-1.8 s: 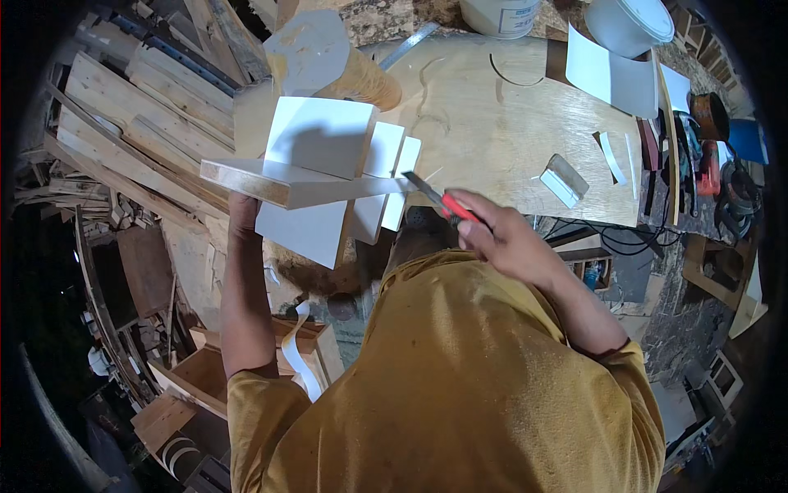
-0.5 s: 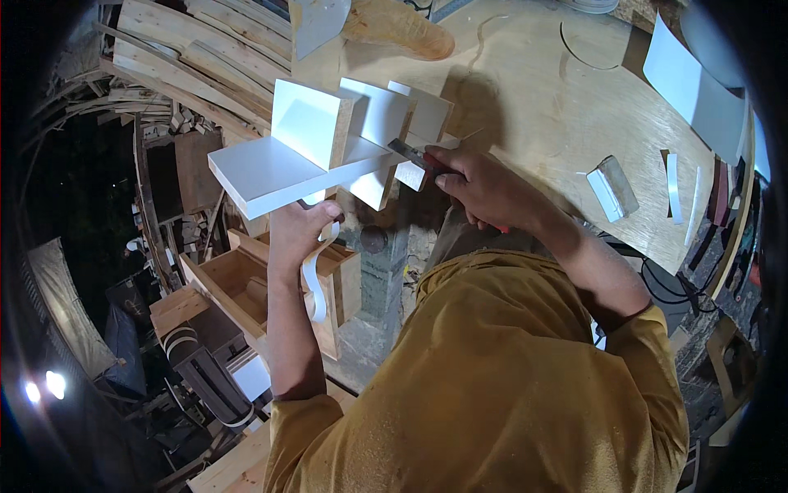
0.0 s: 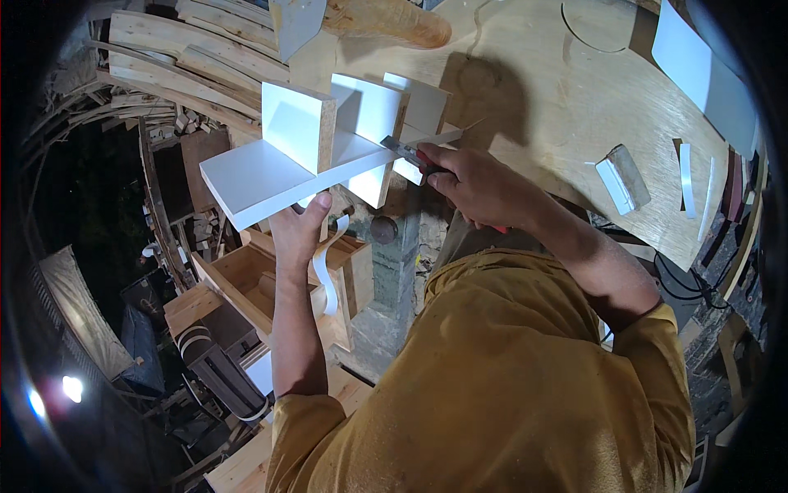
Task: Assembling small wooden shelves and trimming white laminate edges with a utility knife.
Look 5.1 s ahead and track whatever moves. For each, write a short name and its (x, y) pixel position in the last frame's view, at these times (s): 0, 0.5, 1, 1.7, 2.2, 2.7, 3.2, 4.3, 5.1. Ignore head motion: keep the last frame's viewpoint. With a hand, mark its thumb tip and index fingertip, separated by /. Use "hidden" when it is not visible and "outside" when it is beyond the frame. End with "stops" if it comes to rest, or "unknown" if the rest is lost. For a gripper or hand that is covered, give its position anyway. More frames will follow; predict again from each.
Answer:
white laminated shelf with dividers: (329, 153) (326, 153) (321, 150) (323, 149) (326, 146) (329, 143) (326, 133) (328, 145) (328, 148)
red utility knife: (435, 169) (430, 169) (420, 180) (391, 197) (389, 198) (415, 166) (400, 175) stops
left hand: (328, 191)/(290, 164) (323, 189)/(296, 168) (326, 188)/(302, 163) (332, 187)/(308, 164) unknown
right hand: (434, 175)/(416, 148) (428, 174)/(412, 148) (426, 182)/(402, 150) (393, 197)/(372, 172) (386, 200)/(361, 159) (434, 188)/(410, 147) (421, 196)/(391, 156) (418, 207)/(389, 167) (418, 201)/(391, 163)

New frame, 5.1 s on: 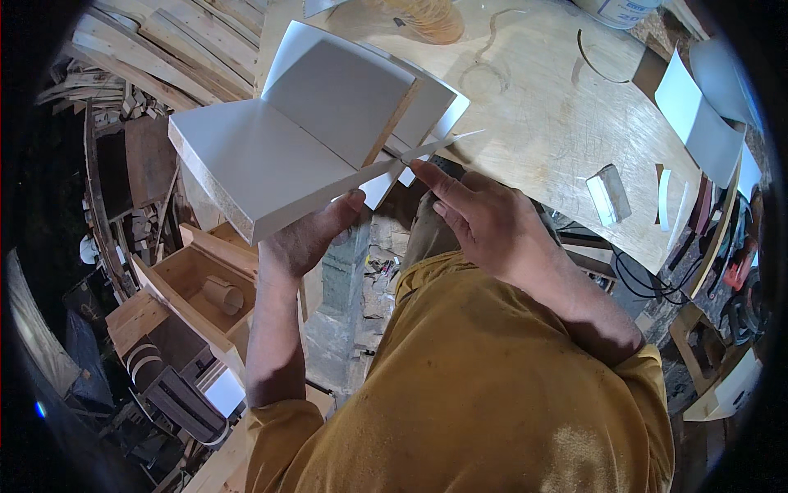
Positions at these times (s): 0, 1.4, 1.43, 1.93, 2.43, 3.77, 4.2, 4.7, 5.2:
white laminated shelf with dividers: (341, 136) (336, 143) (335, 143) (332, 145) (331, 147) (329, 143) (326, 145) (334, 128) (335, 116)
red utility knife: (424, 179) (493, 171) (515, 164) (451, 206) (438, 214) (431, 220) (448, 231) (500, 174) (479, 188)
left hand: (367, 197)/(342, 172) (346, 202)/(333, 181) (345, 203)/(331, 183) (341, 201)/(332, 181) (345, 200)/(327, 182) (341, 204)/(338, 179) (341, 207)/(334, 181) (351, 182)/(336, 158) (323, 153)/(299, 133)
right hand: (445, 209)/(420, 162) (476, 210)/(486, 145) (479, 207)/(497, 143) (442, 209)/(424, 180) (430, 221)/(415, 198) (419, 235)/(397, 210) (433, 216)/(429, 249) (488, 187)/(483, 159) (479, 181)/(464, 153)

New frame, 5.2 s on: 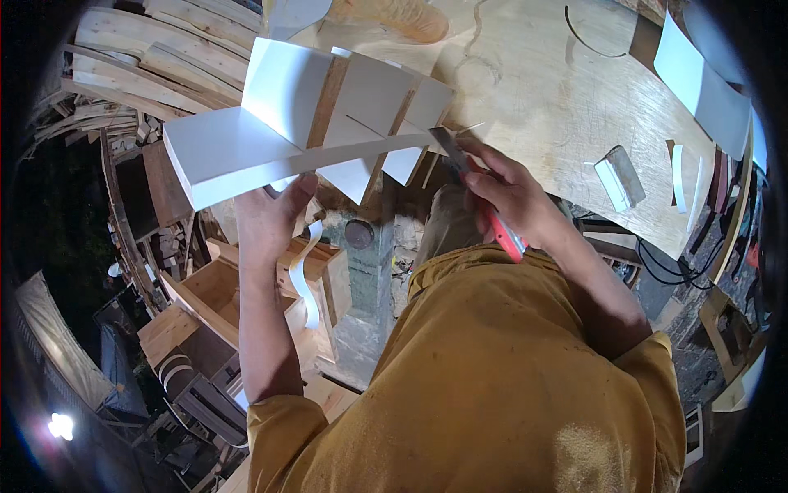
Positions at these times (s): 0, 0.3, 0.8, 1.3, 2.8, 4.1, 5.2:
white laminated shelf with dividers: (320, 133) (314, 139) (312, 141) (310, 141) (310, 153) (320, 166) (321, 167)
red utility knife: (475, 185) (443, 186) (440, 186) (469, 164) (466, 174) (468, 190) (461, 192)
left hand: (313, 169)/(290, 153) (301, 184)/(285, 162) (296, 189)/(285, 167) (300, 183)/(275, 162) (290, 209)/(282, 194) (298, 229)/(286, 219) (300, 225)/(291, 229)
right hand: (473, 178)/(458, 150) (431, 180)/(412, 154) (426, 185)/(410, 155) (458, 162)/(442, 142) (465, 165)/(454, 138) (462, 168)/(449, 167) (452, 168)/(440, 170)

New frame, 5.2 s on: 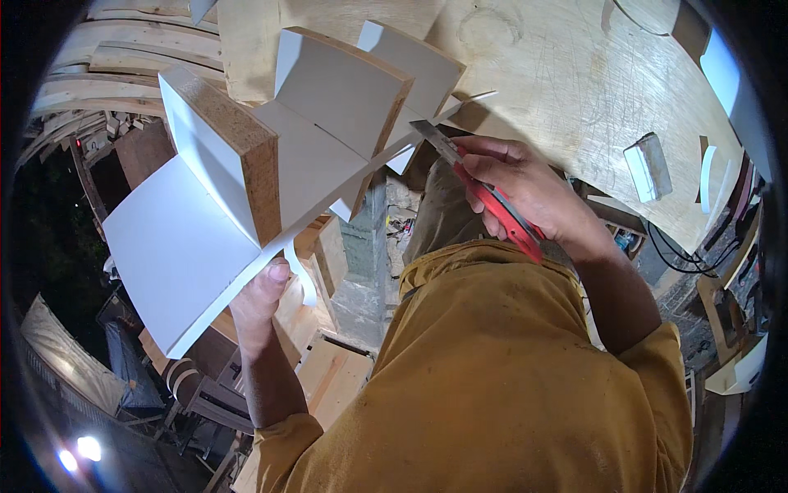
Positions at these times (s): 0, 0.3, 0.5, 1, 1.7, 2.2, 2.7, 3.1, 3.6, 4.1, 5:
red utility knife: (478, 186) (475, 185) (476, 185) (471, 183) (475, 182) (470, 186) (467, 187) (467, 194) (461, 200) (464, 206) (501, 125)
left hand: (278, 261)/(270, 247) (283, 264)/(275, 262) (283, 266)/(277, 268) (281, 266)/(275, 260) (280, 265)/(276, 263) (291, 269)/(278, 250) (290, 267)/(266, 239) (293, 271)/(282, 263) (295, 264)/(283, 251) (297, 265)/(284, 255) (285, 258)/(287, 250)
right hand: (468, 158)/(449, 153) (465, 159)/(448, 155) (464, 154)/(446, 154) (455, 148)/(439, 154) (459, 148)/(440, 151) (447, 151)/(430, 158) (449, 150)/(436, 165) (444, 156)/(428, 171) (430, 162)/(413, 175) (438, 170)/(420, 182) (488, 142)/(480, 125)

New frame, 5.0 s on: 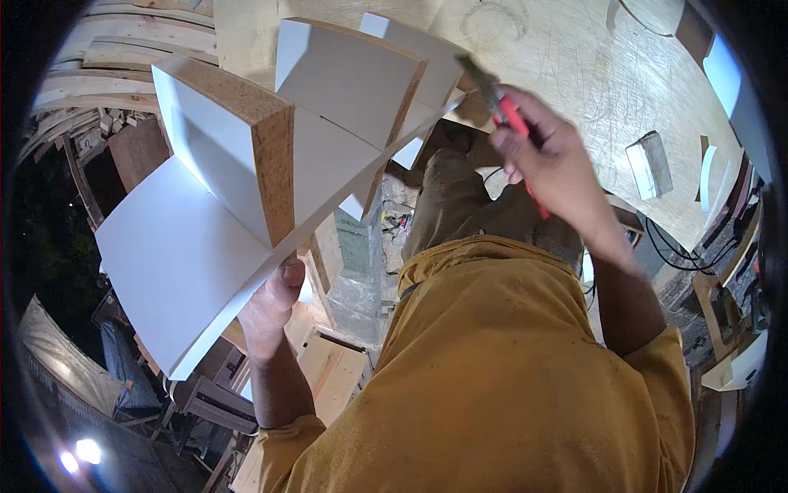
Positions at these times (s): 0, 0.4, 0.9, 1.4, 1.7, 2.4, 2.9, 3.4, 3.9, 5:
white laminated shelf with dividers: (298, 166) (300, 163) (305, 165) (308, 169) (311, 169) (304, 168) (296, 155) (272, 133) (273, 139) (300, 178)
red utility knife: (507, 118) (436, 157) (438, 142) (449, 140) (458, 143) (473, 129) (477, 136) (460, 107) (447, 131) (446, 168)
left hand: (283, 254)/(285, 246) (293, 252)/(285, 248) (287, 254)/(286, 247) (297, 258)/(291, 249) (303, 262)/(297, 253) (307, 249)/(302, 252) (296, 233)/(290, 234) (252, 196)/(231, 172) (262, 206)/(245, 190) (299, 274)/(283, 248)
right hand: (495, 135)/(485, 118) (469, 198)/(450, 147) (470, 179)/(449, 139) (475, 172)/(457, 133) (477, 166)/(461, 132) (478, 144)/(464, 113) (484, 157)/(470, 123) (433, 141)/(424, 94) (443, 140)/(447, 122) (448, 176)/(449, 147)

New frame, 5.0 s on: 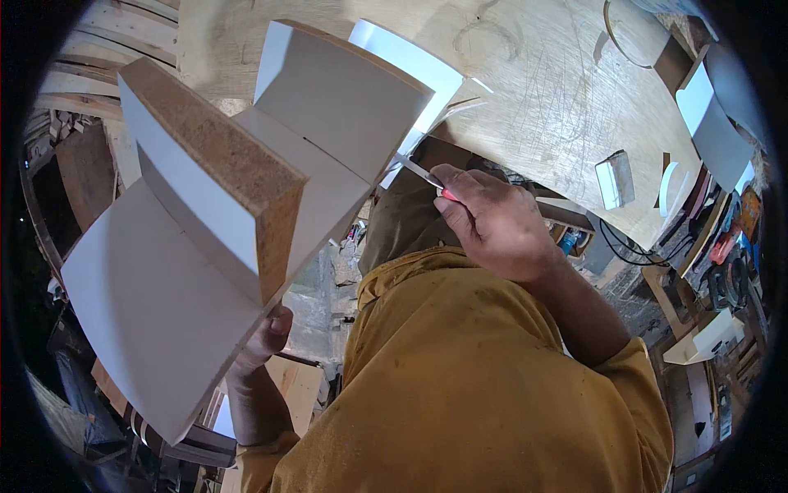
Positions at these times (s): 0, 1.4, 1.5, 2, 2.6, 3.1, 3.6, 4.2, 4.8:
white laminated shelf with dividers: (276, 197) (272, 213) (262, 211) (257, 178) (257, 182) (259, 184) (253, 178) (255, 180) (251, 192)
red utility knife: (443, 191) (448, 171) (446, 169) (474, 181) (467, 186) (467, 185) (494, 145) (485, 168) (482, 161)
left hand: (280, 306)/(261, 278) (259, 325)/(229, 286) (252, 336)/(223, 296) (202, 292)/(207, 282) (198, 295)/(194, 269) (195, 286)/(193, 297) (192, 288)/(183, 267) (202, 310)/(186, 269) (199, 325)/(185, 289)
right hand: (447, 200)/(444, 169) (449, 182)/(449, 156) (451, 179)/(452, 156) (465, 149)/(456, 159) (448, 152)/(439, 145) (446, 148)/(435, 144) (483, 149)/(477, 128) (476, 137)/(465, 142) (471, 134)/(459, 136)

